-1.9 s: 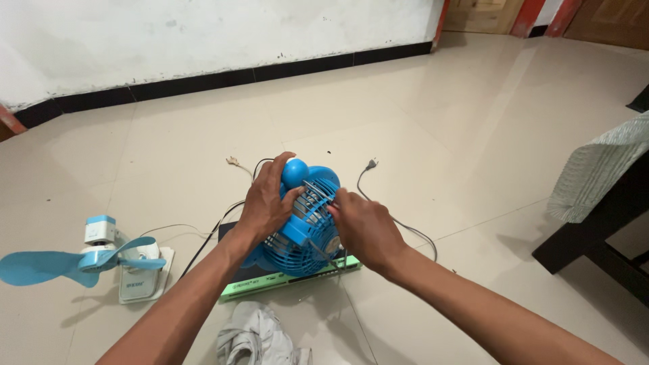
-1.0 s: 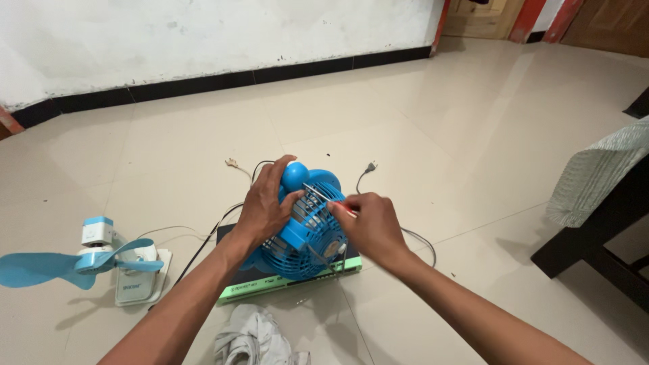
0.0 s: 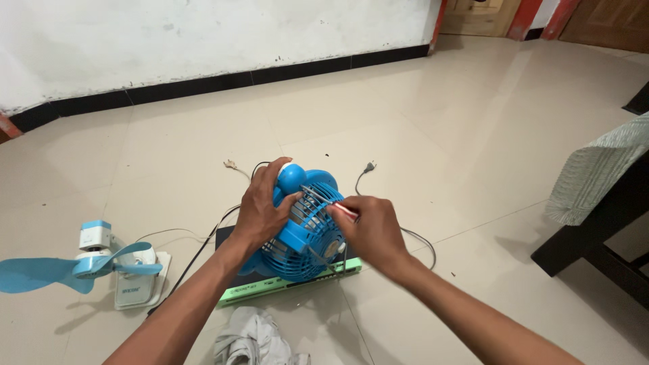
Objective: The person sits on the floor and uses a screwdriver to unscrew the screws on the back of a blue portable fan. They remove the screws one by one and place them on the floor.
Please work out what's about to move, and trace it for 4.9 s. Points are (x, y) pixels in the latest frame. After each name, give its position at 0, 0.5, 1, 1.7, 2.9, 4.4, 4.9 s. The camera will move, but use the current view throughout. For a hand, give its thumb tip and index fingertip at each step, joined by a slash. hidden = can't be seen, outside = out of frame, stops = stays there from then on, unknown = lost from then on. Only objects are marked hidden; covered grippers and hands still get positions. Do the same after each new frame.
red and white handled screwdriver: (338, 207) (340, 207) (341, 209) (347, 212) (348, 207) (350, 207) (353, 204)
left hand: (298, 193)/(289, 158) (305, 197)/(293, 159) (306, 198)/(291, 160) (315, 204)/(304, 163) stops
right hand: (329, 209)/(336, 212) (339, 204)/(347, 233) (334, 212)/(348, 215) (349, 208)/(350, 235) (345, 206)/(356, 222) (346, 201)/(352, 226) (346, 202)/(360, 224)

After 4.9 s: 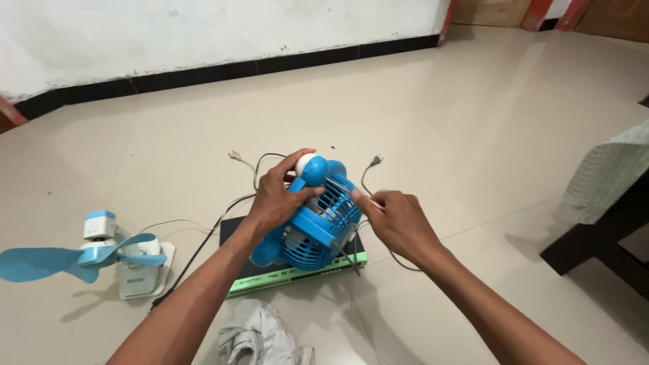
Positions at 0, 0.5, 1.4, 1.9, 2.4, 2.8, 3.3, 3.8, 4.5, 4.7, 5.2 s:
right hand: (355, 196)/(369, 219) (353, 205)/(368, 208) (347, 203)/(366, 199) (353, 206)/(365, 211) (362, 192)/(360, 219) (352, 204)/(365, 202) (354, 199)/(358, 216) (359, 194)/(364, 221) (346, 205)/(362, 200) (360, 189)/(361, 221) (355, 202)/(366, 206)

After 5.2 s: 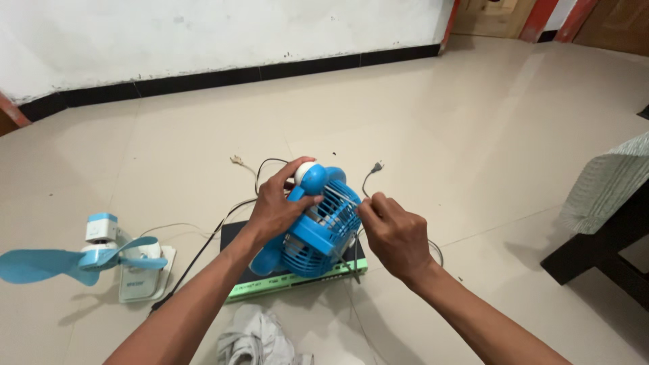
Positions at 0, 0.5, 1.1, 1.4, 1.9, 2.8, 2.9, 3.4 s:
red and white handled screwdriver: (360, 208) (361, 207) (356, 208) (361, 215) (366, 207) (374, 202) (375, 202) (370, 206)
right hand: (359, 208)/(369, 212) (356, 206)/(359, 228) (354, 200)/(359, 222) (356, 205)/(355, 224) (354, 211)/(369, 206) (374, 206)/(375, 216) (369, 206)/(372, 208) (371, 199)/(373, 224)

